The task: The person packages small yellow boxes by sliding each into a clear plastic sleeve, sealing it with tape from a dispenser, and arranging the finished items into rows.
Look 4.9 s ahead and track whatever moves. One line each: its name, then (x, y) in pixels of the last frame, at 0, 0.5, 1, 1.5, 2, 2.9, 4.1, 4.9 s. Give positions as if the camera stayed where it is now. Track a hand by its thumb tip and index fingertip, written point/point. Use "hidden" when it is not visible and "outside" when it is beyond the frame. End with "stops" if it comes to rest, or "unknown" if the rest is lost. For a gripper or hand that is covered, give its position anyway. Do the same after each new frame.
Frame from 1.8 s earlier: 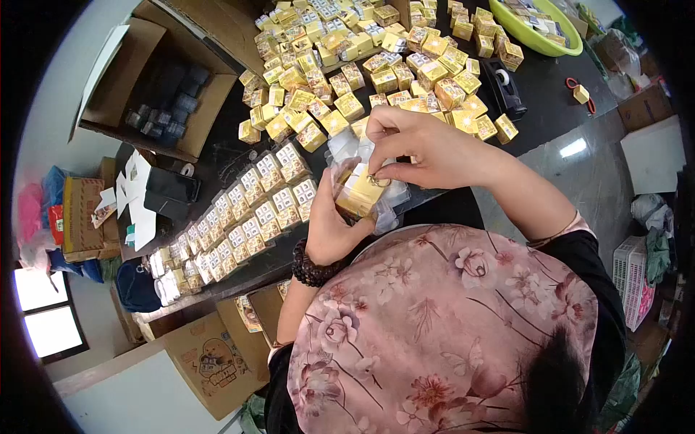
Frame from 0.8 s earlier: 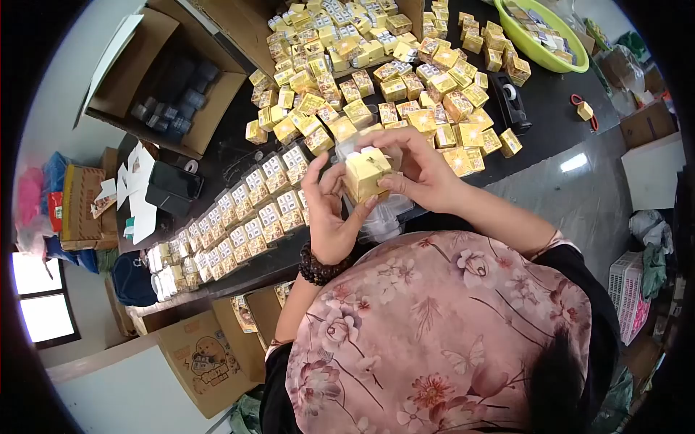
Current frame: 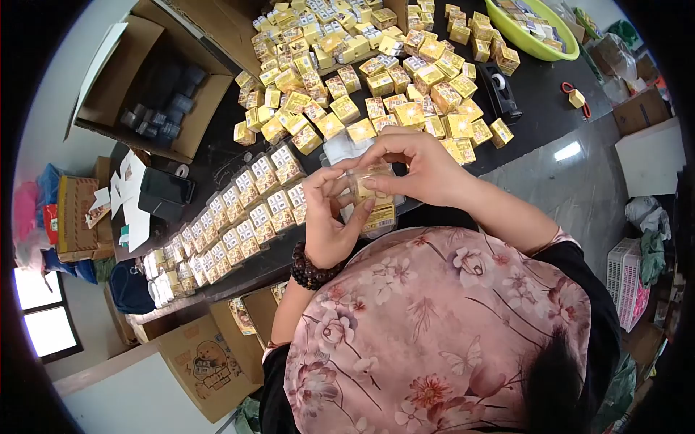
clear sleeve pack of yellow boxes: (375, 201) (384, 203) (398, 198) (406, 194) (390, 156) (396, 188) (352, 160) (259, 228)
left hand: (371, 203)/(339, 168) (374, 199)/(372, 170) (388, 195)/(386, 168) (396, 191)/(395, 161) (387, 180)/(390, 167) (390, 197)/(385, 161) (352, 172)/(316, 143) (245, 233)/(239, 211)
right hand: (373, 181)/(368, 172) (402, 191)/(383, 175) (516, 106)/(514, 107) (519, 114)/(517, 112) (474, 148)/(468, 154) (412, 179)/(427, 168) (485, 123)/(482, 127) (304, 225)/(297, 202)

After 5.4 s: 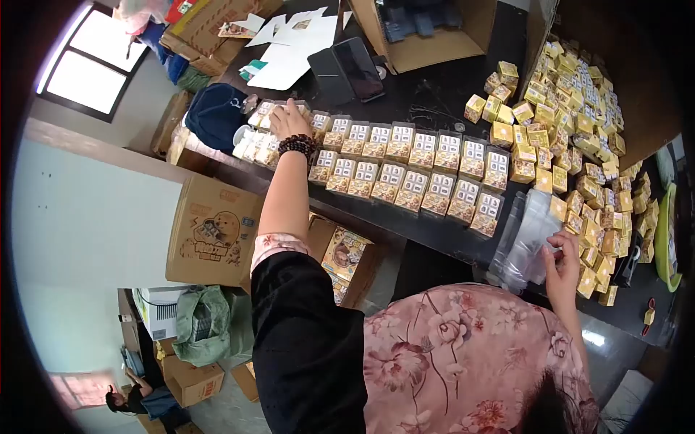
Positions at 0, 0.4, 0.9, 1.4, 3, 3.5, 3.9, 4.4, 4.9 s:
clear plastic sleeve: hidden hidden (537, 226) (552, 240) hidden hidden (394, 291) (508, 313) (586, 307)
small yellow box with barcode: (608, 296) (608, 296) (608, 296) (608, 296) (608, 296) (608, 296) (609, 294) (602, 311) (603, 302)
left hand: (305, 114)/(290, 100) (495, 232)/(494, 215) (536, 241)/(524, 225) (544, 256)/(542, 244) (396, 297)/(388, 286) (424, 287)/(424, 293) (385, 292)/(390, 293) (502, 328)/(509, 321) (596, 316)/(594, 295)
right hand: (548, 249)/(551, 243) (553, 258)/(557, 252) (561, 281)/(566, 276) (576, 259)/(574, 253) (544, 239)/(538, 242) (548, 296)/(547, 295) (613, 306)/(623, 294) (605, 316)/(615, 309) (617, 317)/(632, 295)

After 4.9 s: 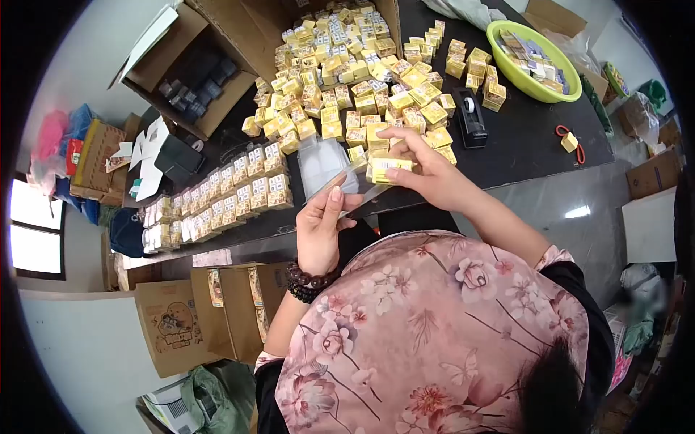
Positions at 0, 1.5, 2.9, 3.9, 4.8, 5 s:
clear plastic sleeve: (353, 190) (377, 176) (380, 189) (392, 194) (383, 173) (373, 170)
small yellow box with barcode: (390, 170) (377, 149) (377, 170) (393, 180) (372, 154) (358, 155)
left hand: (335, 189)/(343, 175) (350, 211)/(345, 185) (378, 178)/(353, 153) (391, 186)/(389, 158) (375, 162)/(359, 149) (359, 162)/(344, 154)
right hand: (392, 167)/(384, 136) (392, 157)/(395, 124) (388, 162)/(385, 152) (401, 166)/(396, 164) (399, 168)/(391, 157) (412, 167)/(409, 152)

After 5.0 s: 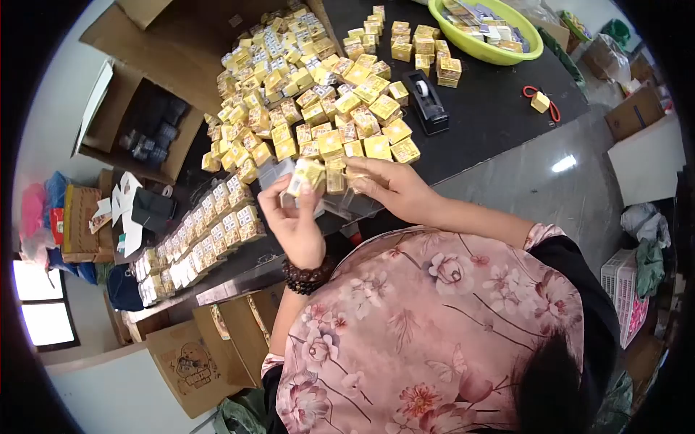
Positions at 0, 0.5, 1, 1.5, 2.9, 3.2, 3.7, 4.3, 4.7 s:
clear plastic sleeve: (326, 190) (340, 213) (345, 193) (340, 181) (296, 243) (289, 239) (265, 208) (305, 215) (306, 229)
small yellow box with barcode: (306, 178) (314, 195) (340, 180) (340, 177) (299, 257) (293, 251) (269, 217) (304, 222) (314, 242)
yellow box with white patterned face: hidden hidden hidden hidden (312, 74) (307, 78) (290, 148) (309, 202) (303, 228)
left hand: (305, 189)/(289, 183) (307, 202)/(303, 190) (338, 189)/(330, 175) (345, 199)/(340, 185) (305, 269)/(293, 228) (281, 253)/(287, 217) (293, 215)/(251, 202) (329, 222)/(291, 201) (341, 253)/(309, 202)
right hand: (362, 180)/(358, 163) (437, 112)/(437, 115) (436, 129)/(437, 130) (360, 180)/(358, 188) (328, 87)/(315, 90) (332, 86)/(310, 88) (290, 122)/(279, 121) (310, 184)/(314, 174) (330, 214)/(312, 207)

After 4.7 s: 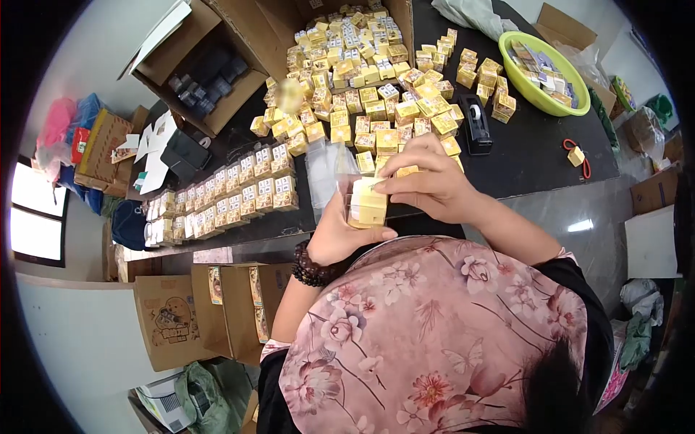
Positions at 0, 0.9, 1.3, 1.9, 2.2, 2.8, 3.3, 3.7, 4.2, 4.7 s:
clear plastic sleeve: (367, 202) (383, 187) (388, 205) (395, 209) (397, 203) (398, 201) (395, 201) (399, 201) (413, 209) (396, 178)
small yellow box with barcode: (366, 218) (387, 214) (391, 228) (387, 231) (388, 228) (387, 226) (385, 226) (384, 226) (392, 236) (387, 198)
yellow box with white patterned face: (368, 199) (380, 181) (385, 200) (395, 205) (395, 200) (395, 199) (393, 199) (387, 200) (397, 207) (386, 175)
left hand: (390, 233)/(369, 181) (373, 201)/(352, 160) (377, 206)/(367, 175) (384, 208)/(366, 164) (380, 200)/(378, 164) (378, 197)/(380, 163) (379, 196)/(383, 163) (372, 194)/(375, 179) (382, 205)/(387, 192) (383, 195)/(379, 182)
right hand: (397, 193)/(386, 181) (393, 181)/(384, 147) (393, 183)/(383, 178) (395, 185)/(389, 180) (402, 173)/(395, 176) (401, 179)/(390, 171) (400, 182)/(393, 179) (465, 138)/(468, 132) (488, 134)/(487, 136) (440, 169)/(440, 173)

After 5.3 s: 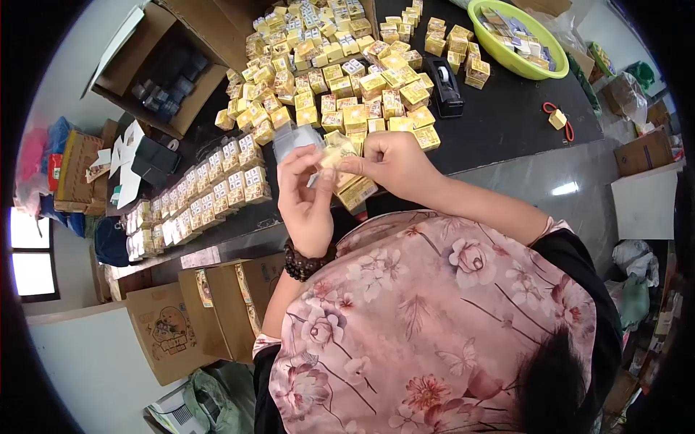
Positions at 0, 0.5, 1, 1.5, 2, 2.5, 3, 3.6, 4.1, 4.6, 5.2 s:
clear plastic sleeve: (347, 174) (324, 187) (235, 210) (141, 234) (134, 222) hidden hidden hidden hidden hidden hidden
small yellow box with barcode: (357, 192) (345, 201) (299, 205) (152, 234) hidden hidden hidden hidden hidden hidden hidden
yellow box with white patterned face: (340, 163) (324, 175) (279, 185) (141, 233) hidden hidden hidden hidden hidden hidden hidden
clear plastic sleeve: hidden hidden hidden hidden hidden (289, 156) (287, 166) (327, 191) (344, 188) (367, 205) (334, 169)
small yellow box: hidden hidden hidden hidden hidden (392, 77) (392, 77) (392, 77) (392, 77) (388, 72) (339, 170)
left hand: (330, 172)/(320, 155) (315, 162)/(310, 149) (294, 199)/(253, 174) (149, 237)/(137, 232) (220, 188)/(211, 182) (329, 142)/(305, 131) (288, 163)/(271, 164) (314, 176)/(280, 151) (345, 208)/(338, 202) (347, 228)/(358, 217) (340, 183)/(283, 131)
right hand: (347, 163)/(367, 169) (356, 199)/(335, 153) (312, 194)/(293, 171) (320, 172)/(309, 162) (338, 150)/(332, 143) (399, 150)/(396, 141) (381, 158)/(376, 148) (337, 166)/(331, 172) (362, 209)/(339, 201) (394, 84)/(381, 65) (353, 169)/(340, 153)

